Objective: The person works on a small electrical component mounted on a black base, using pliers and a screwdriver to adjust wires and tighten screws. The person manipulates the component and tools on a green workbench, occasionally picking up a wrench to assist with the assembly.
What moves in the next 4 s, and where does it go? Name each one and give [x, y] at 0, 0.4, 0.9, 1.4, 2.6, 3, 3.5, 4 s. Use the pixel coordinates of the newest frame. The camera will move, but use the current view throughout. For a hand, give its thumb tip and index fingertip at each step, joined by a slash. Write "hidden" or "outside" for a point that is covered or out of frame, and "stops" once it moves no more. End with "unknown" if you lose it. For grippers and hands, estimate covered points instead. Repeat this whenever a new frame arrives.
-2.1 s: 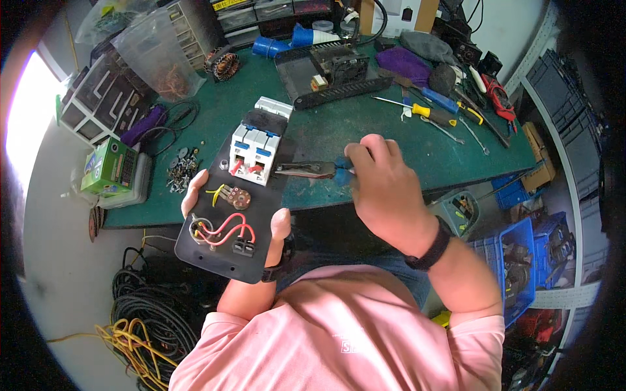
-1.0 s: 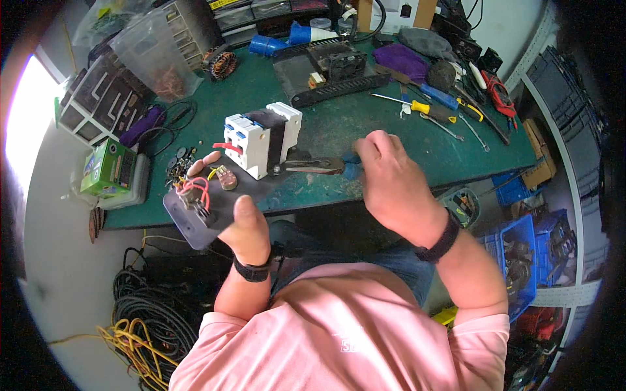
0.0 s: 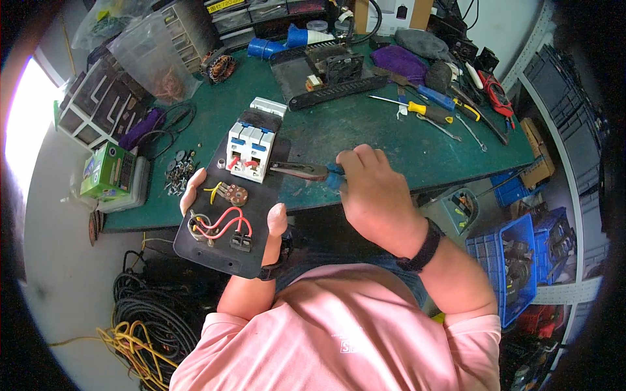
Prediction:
black base plate with white circuit breaker and wires: [240, 182] [255, 173] [235, 172] [233, 183] [256, 167] [237, 170] [241, 179] [238, 183]
blue-handled needle-nose pliers: [329, 175] [345, 178] [347, 169] [330, 170] [344, 175] [348, 166] [336, 169] [331, 173]
left hand: [280, 206]/[196, 171] [231, 201]/[216, 140] [235, 202]/[193, 162] [271, 209]/[194, 175] [232, 192]/[223, 140] [239, 185]/[199, 161] [278, 201]/[200, 165] [271, 208]/[199, 167]
right hand: [347, 182]/[349, 166] [365, 167]/[366, 158] [370, 166]/[370, 154] [354, 169]/[355, 160] [364, 162]/[362, 153] [369, 164]/[368, 153] [357, 171]/[358, 158] [351, 174]/[351, 166]

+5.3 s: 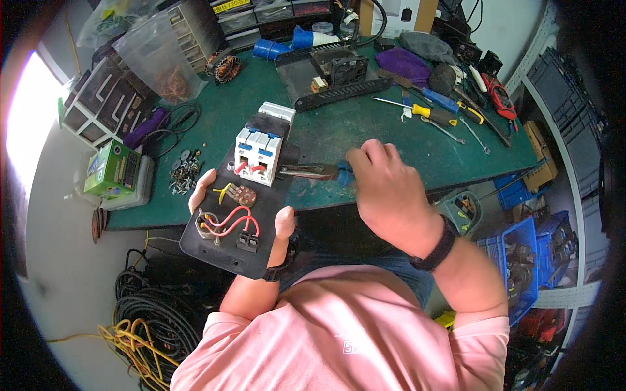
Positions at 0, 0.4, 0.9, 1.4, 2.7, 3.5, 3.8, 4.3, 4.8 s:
black base plate with white circuit breaker and wires: [246, 185] [247, 174] [256, 168] [251, 181] [252, 168] [250, 183] [253, 174] [260, 165] [258, 179]
blue-handled needle-nose pliers: [337, 173] [342, 176] [359, 168] [343, 174] [357, 169] [337, 175] [343, 177] [358, 167] [341, 173]
left hand: [289, 210]/[209, 171] [248, 203]/[210, 156] [240, 195]/[220, 152] [287, 208]/[211, 168] [242, 189]/[221, 157] [296, 204]/[206, 175] [264, 192]/[208, 157] [250, 181]/[227, 154] [298, 199]/[217, 170]
right hand: [360, 176]/[360, 167] [360, 173]/[362, 166] [378, 166]/[378, 157] [364, 177]/[364, 167] [373, 168]/[373, 160] [357, 177]/[358, 170] [358, 175]/[358, 168] [374, 166]/[374, 159] [361, 175]/[362, 167]

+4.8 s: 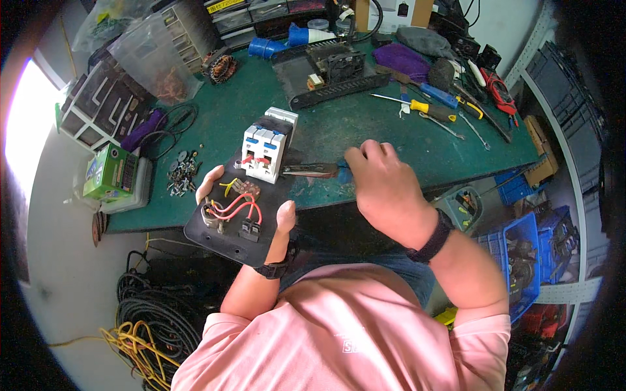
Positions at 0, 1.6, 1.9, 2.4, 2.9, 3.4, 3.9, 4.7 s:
black base plate with white circuit breaker and wires: [253, 180] [243, 182] [245, 184] [246, 179] [265, 165] [247, 184] [250, 181] [250, 176]
left hand: [294, 199]/[212, 172] [278, 202]/[209, 171] [293, 205]/[203, 177] [266, 200]/[206, 166] [241, 181]/[239, 150] [285, 204]/[207, 172] [278, 206]/[210, 162] [265, 199]/[207, 167]
right hand: [358, 173]/[359, 165] [357, 168]/[358, 165] [353, 171]/[356, 167] [352, 176]/[354, 172] [367, 163]/[369, 159] [358, 172]/[361, 167] [357, 177]/[359, 171] [361, 169]/[363, 166]

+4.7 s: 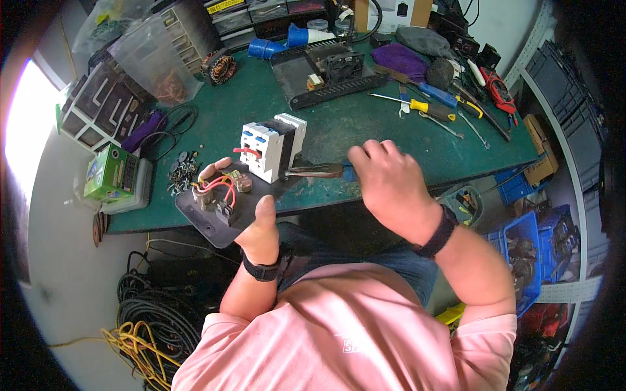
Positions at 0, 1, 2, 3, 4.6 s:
black base plate with white circuit breaker and wires: [250, 176] [250, 176] [270, 167] [269, 176] [266, 167]
blue-handled needle-nose pliers: [343, 171] [339, 179] [365, 145] [370, 147] [370, 147]
left hand: [266, 198]/[208, 167] [261, 198]/[206, 160] [264, 181]/[249, 155] [271, 189]/[249, 156] [258, 179]/[251, 158]
right hand: [361, 168]/[363, 166] [355, 179]/[357, 174] [362, 151]/[371, 131] [302, 178]/[291, 145] [332, 189]/[335, 177]

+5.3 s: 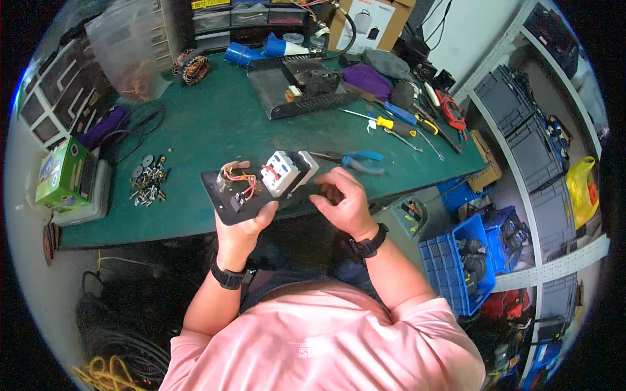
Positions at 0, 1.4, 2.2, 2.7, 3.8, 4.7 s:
blue-handled needle-nose pliers: [348, 160] [348, 160] hidden hidden [345, 161] [379, 201]
left hand: [270, 206]/[239, 164] [261, 201]/[253, 163] [263, 187]/[258, 155] [258, 215]/[264, 195] [244, 196]/[231, 163] [250, 214]/[234, 158]
right hand: [311, 198]/[318, 183] [277, 193]/[269, 165] [272, 193]/[267, 161] [263, 178]/[265, 158] [361, 172]/[359, 148] [383, 225]/[363, 216]

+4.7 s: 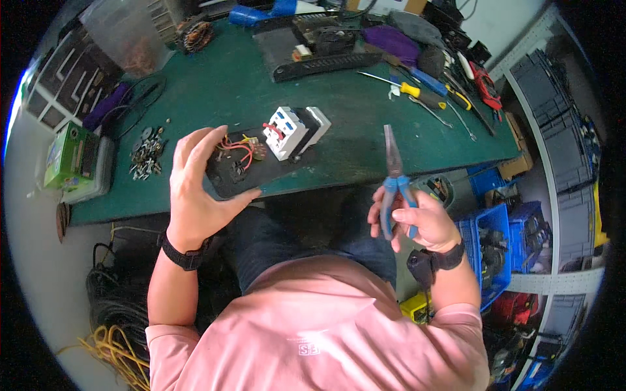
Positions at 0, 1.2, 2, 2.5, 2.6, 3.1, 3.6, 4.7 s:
black base plate with white circuit breaker and wires: [268, 151] [298, 154] [261, 141] [299, 159] [307, 163] [312, 167] stops
blue-handled needle-nose pliers: [396, 182] [365, 164] [345, 159] [377, 162] [379, 167] [375, 176] [369, 178] [368, 176]
left hand: [244, 188]/[222, 126] [297, 187]/[268, 132] [231, 167]/[210, 118] [291, 189]/[270, 143] [303, 193]/[287, 149] [311, 198]/[295, 156] [311, 198]/[297, 160] [308, 201]/[290, 160]
right hand: [398, 212]/[377, 196] [391, 177]/[390, 165] [367, 157]/[367, 145] [406, 169]/[398, 158] [406, 173]/[402, 165] [402, 182]/[400, 171] [396, 189]/[393, 178] [395, 188]/[389, 169]

